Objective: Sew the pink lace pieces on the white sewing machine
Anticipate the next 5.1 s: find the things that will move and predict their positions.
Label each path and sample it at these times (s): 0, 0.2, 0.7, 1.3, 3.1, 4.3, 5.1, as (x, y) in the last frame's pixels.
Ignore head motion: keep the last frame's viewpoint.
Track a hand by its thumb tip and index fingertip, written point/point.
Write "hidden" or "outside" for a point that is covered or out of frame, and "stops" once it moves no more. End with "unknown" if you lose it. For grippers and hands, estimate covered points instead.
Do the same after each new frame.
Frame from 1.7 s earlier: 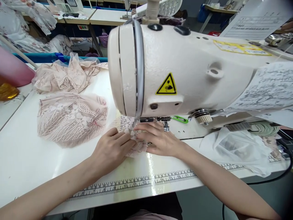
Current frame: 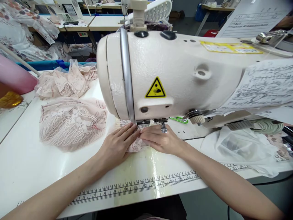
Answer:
pink lace piece: (135, 141) (136, 141) (133, 140) (131, 136) (136, 132) (131, 132) (134, 131)
left hand: (138, 148)/(141, 131) (137, 145)/(140, 130) (131, 144)/(139, 134) (127, 138)/(136, 131) (133, 139)/(138, 134) (128, 136)/(136, 128) (133, 137)/(138, 128)
right hand: (143, 139)/(142, 136) (143, 137)/(141, 135) (142, 139)/(137, 141) (141, 136)/(135, 138) unknown

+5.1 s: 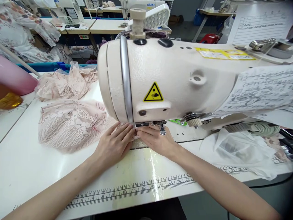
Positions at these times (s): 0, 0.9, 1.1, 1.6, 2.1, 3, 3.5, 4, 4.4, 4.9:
pink lace piece: (133, 133) (129, 127) (126, 125) (123, 125) (114, 123) (113, 121) (113, 121) (113, 121) stops
left hand: (132, 139)/(137, 130) (133, 137)/(137, 128) (131, 139)/(137, 134) (129, 137)/(132, 135) (129, 138)/(134, 130) (131, 138)/(136, 129) (132, 138)/(137, 128) (130, 140)/(136, 134) (130, 138)/(135, 132) (131, 138)/(134, 129)
right hand: (144, 133)/(139, 134) (146, 130)/(138, 127) (148, 131)/(139, 127) (141, 134)/(136, 134) (140, 134)/(135, 137) (147, 129)/(139, 129) (143, 129)/(137, 124) (142, 137)/(138, 132) (140, 138)/(136, 131) (139, 136)/(135, 127)

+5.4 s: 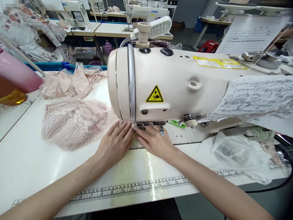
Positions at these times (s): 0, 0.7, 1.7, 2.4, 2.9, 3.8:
pink lace piece: (113, 119) (114, 117) (119, 120) (118, 136) stops
green thread snips: (177, 124) (177, 124) (167, 120) (151, 134) (132, 163) (121, 162)
left hand: (131, 137)/(133, 128) (132, 137)/(133, 126) (111, 101)/(113, 103) (115, 170)/(119, 168) (117, 184)/(116, 180) (116, 183)/(116, 182)
right hand: (139, 136)/(136, 127) (140, 133)/(139, 125) (174, 123)/(172, 124) (150, 135)/(145, 129) (136, 164)/(134, 159) (139, 160)/(130, 160)

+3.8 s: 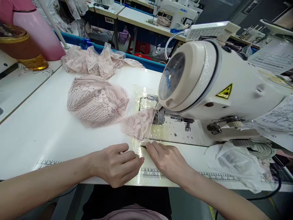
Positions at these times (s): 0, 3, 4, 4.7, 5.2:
pink lace piece: (140, 124) (147, 105) (147, 105) hidden hidden
pink lace piece: (97, 101) (103, 102) (155, 153) (149, 149) (145, 143)
green thread snips: (146, 147) (200, 132) stops
left hand: (140, 164)/(139, 163) (115, 109)/(114, 103) (160, 149)/(160, 142) (149, 137)/(158, 131) (150, 134)/(156, 124)

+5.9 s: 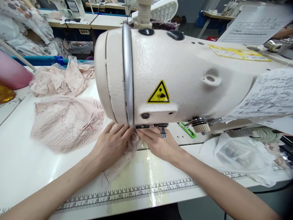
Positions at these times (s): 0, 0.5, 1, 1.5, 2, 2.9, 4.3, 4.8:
pink lace piece: (124, 152) (123, 151) (121, 149) (116, 148) (126, 136) (130, 139) stops
left hand: (127, 137)/(133, 129) (127, 137)/(134, 128) (127, 138)/(136, 127) (102, 177)/(111, 167) (122, 141)/(126, 144) (128, 142)/(138, 132) (127, 141)/(136, 130) (132, 142)/(137, 129)
right hand: (151, 136)/(137, 132) (151, 137)/(138, 131) (149, 136)/(138, 132) (147, 139)/(136, 139) (141, 141)/(138, 144) (142, 139)/(136, 143) (140, 137)/(137, 142) (142, 136)/(138, 136)

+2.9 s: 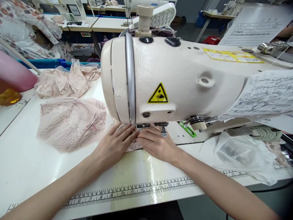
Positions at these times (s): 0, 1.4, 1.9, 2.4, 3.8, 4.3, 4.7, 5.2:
pink lace piece: (132, 138) (132, 138) (134, 137) (134, 137) (130, 133) (130, 132) (127, 128) (124, 125)
left hand: (130, 141)/(139, 132) (129, 140)/(138, 130) (134, 141)/(138, 129) (134, 140)/(139, 128) (128, 140)/(134, 129) (131, 139)/(134, 128) (132, 139)/(135, 127) (132, 139)/(137, 130)
right hand: (143, 138)/(138, 142) (142, 137)/(139, 141) (143, 135)/(139, 136) unknown

